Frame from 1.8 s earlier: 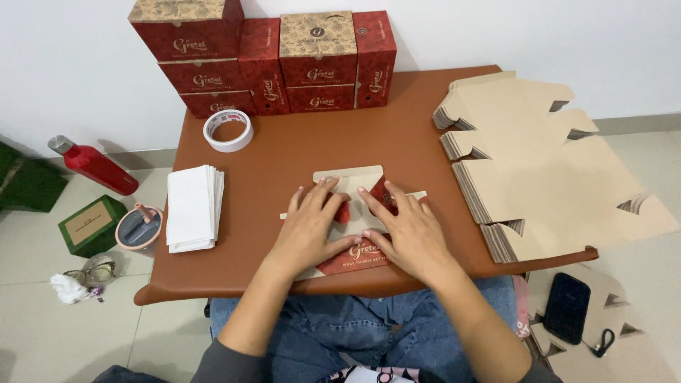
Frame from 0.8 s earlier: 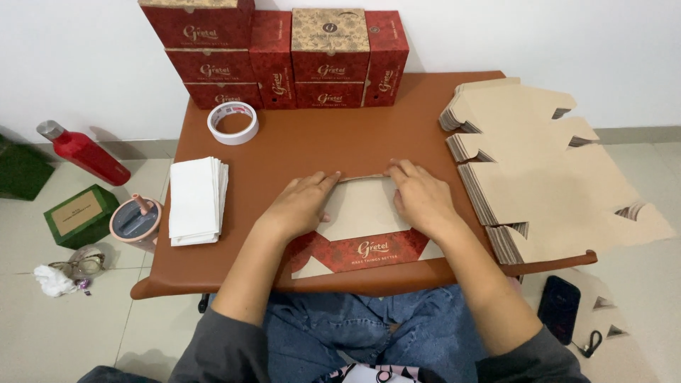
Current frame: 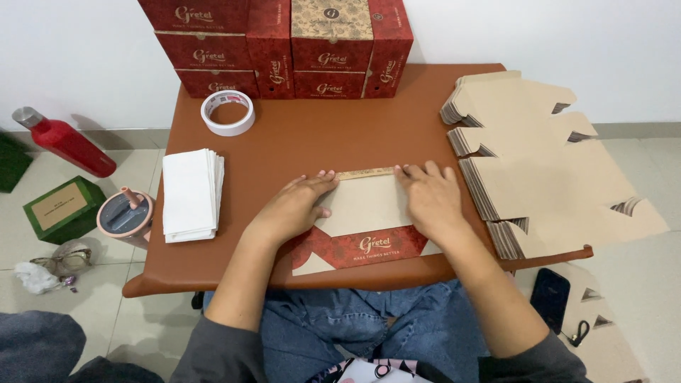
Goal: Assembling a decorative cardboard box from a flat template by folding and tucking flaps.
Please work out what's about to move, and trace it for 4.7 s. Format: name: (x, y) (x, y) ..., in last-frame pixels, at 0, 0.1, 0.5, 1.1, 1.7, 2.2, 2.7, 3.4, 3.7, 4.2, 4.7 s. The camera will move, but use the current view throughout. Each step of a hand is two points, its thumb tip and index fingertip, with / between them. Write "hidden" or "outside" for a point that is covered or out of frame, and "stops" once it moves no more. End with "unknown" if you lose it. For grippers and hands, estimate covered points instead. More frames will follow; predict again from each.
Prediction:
red and tan cardboard box: (367, 219) (368, 221) (375, 223) (359, 215) (340, 209) (339, 209) (338, 209) (335, 202) (338, 201) stops
left hand: (326, 216)/(335, 184) (326, 215)/(334, 180) (322, 180)/(322, 169) (291, 166)/(290, 165) (211, 239)/(195, 216) (349, 293)/(344, 244) (343, 282)/(344, 243) (336, 266)/(323, 232) (301, 276)/(312, 247) (301, 241)/(297, 215) (276, 236)/(294, 219)
right hand: (419, 190)/(399, 173) (438, 200)/(410, 178) (428, 241)/(427, 215) (363, 272)/(355, 232) (468, 240)/(444, 210) (456, 262)/(435, 231) (440, 257)/(432, 233) (402, 228)/(419, 235) (399, 250)/(388, 227) (340, 265)/(342, 223) (301, 270)/(297, 234)

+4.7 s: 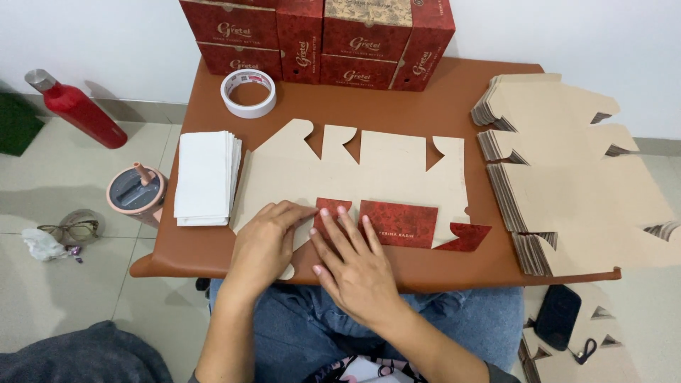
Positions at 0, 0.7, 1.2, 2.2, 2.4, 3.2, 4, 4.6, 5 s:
red and tan cardboard box: (356, 191) (364, 204) (366, 201) (401, 201) (400, 199) (396, 200) (372, 178) (353, 194) (349, 196)
left hand: (291, 228)/(311, 212) (322, 290)/(346, 256) (284, 287)/(294, 285) (375, 287)/(366, 230) (366, 259)/(352, 211) (360, 250)/(341, 201) (282, 185)/(240, 155) (387, 288)/(377, 242) (386, 274)/(387, 232)
right hand: (314, 267)/(313, 229) (370, 287)/(373, 238) (365, 295)/(359, 256) (390, 271)/(401, 232) (384, 267)/(391, 225) (380, 266)/(384, 227) (463, 252)/(489, 209) (416, 290)/(415, 273) (439, 263)/(450, 251)

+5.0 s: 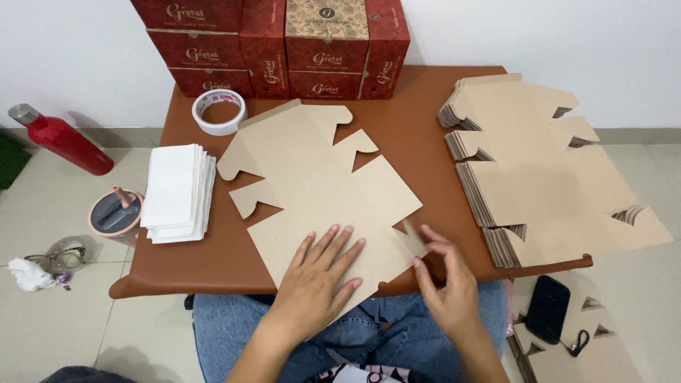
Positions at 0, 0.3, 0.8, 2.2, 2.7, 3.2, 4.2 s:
left hand: (361, 279)/(360, 238) (355, 293)/(374, 249) (355, 310)/(379, 277) (370, 291)/(365, 243) (372, 294)/(367, 244) (375, 291)/(368, 242) (378, 285)/(369, 237)
right hand: (414, 266)/(423, 253) (374, 295)/(381, 248) (429, 233)/(430, 223) (388, 196)/(380, 174) (366, 196)/(366, 172) (428, 232)/(428, 201) (360, 121)/(364, 108)

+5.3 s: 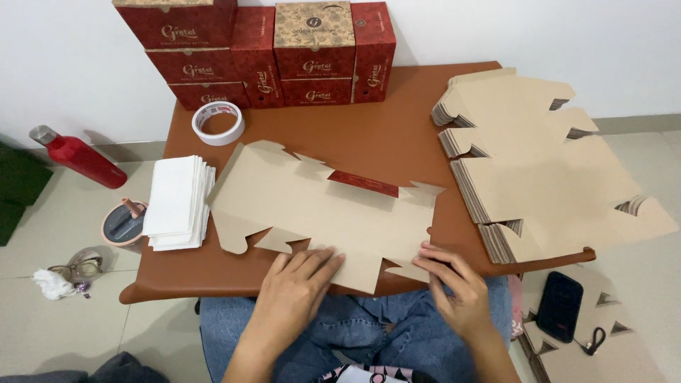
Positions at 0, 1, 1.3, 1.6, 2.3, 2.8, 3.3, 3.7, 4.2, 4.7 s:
red and tan cardboard box: (330, 213) (316, 203) (318, 199) (319, 197) (334, 204) (344, 201) (343, 212) (346, 208) (350, 204) (352, 205)
left hand: (328, 281)/(337, 255) (345, 227)/(349, 228) (347, 225)/(353, 229) (353, 229)/(355, 237) (285, 238)/(295, 237) (312, 311)/(301, 274) (315, 289)/(311, 280) (308, 280)/(303, 271) (321, 276)/(324, 251) (314, 262)/(316, 250)
right hand: (428, 275)/(415, 262) (406, 245)/(408, 231) (397, 247)/(393, 234) (405, 253)/(390, 243) (421, 287)/(395, 284) (321, 282)/(312, 255) (350, 256)/(358, 253) (343, 259)/(353, 260) (375, 242)/(370, 223) (402, 248)/(406, 225)

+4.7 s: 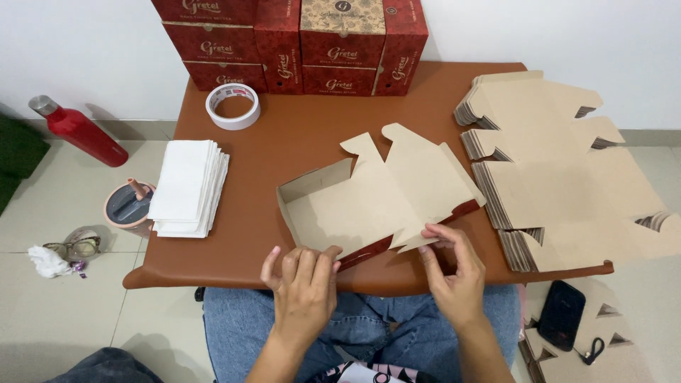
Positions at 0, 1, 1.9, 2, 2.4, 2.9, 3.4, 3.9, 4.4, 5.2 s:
red and tan cardboard box: (375, 202) (365, 197) (358, 209) (361, 206) (358, 200) (358, 200) (362, 198) (353, 189) (356, 188) (360, 191)
left hand: (332, 259)/(335, 247) (344, 267)/(343, 268) (274, 256)/(301, 237) (277, 261)/(302, 236) (336, 248)/(335, 245) (350, 253)/(360, 231) (348, 253)/(366, 223) (337, 245)/(349, 211) (345, 247)/(361, 230) (327, 230)/(334, 217)
right hand: (423, 250)/(429, 226) (378, 262)/(367, 256) (349, 298)/(356, 276) (367, 288)/(363, 281) (378, 278)/(374, 274) (375, 277)/(373, 274) (370, 268)/(369, 267) (375, 268)/(373, 249) (372, 269)/(368, 249) (378, 264)/(373, 249)

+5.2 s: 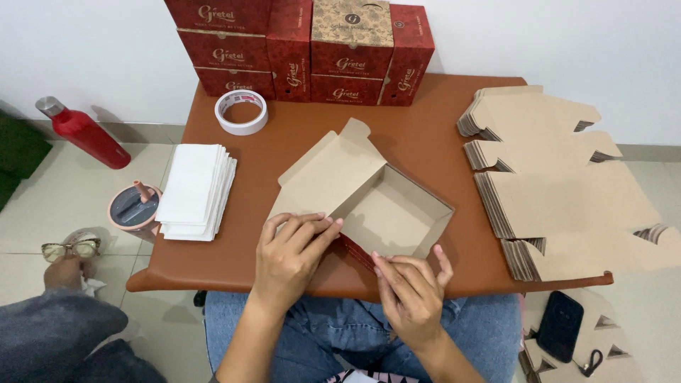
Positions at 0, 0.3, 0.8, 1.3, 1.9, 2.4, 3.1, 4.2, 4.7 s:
red and tan cardboard box: (364, 198) (363, 201) (364, 200) (365, 203) (357, 186) stops
white paper napkin: (187, 183) (187, 183) (187, 183) (187, 183) (187, 183) (183, 181) (181, 178) (350, 193) (360, 206)
left hand: (332, 235)/(339, 223) (332, 237)/(339, 235) (343, 244)/(353, 227) (318, 243)/(339, 201) (294, 235)/(288, 208) (167, 225)/(168, 209) (170, 223)/(147, 195) (315, 197)/(306, 188) (316, 197)/(321, 190)
right hand: (380, 270)/(376, 255) (376, 273)/(370, 256) (376, 272)/(372, 253) (384, 267)/(371, 253) (375, 251)/(375, 228) (193, 221)/(183, 205) (196, 211)/(188, 208) (400, 211)/(391, 206) (383, 212)/(391, 219)

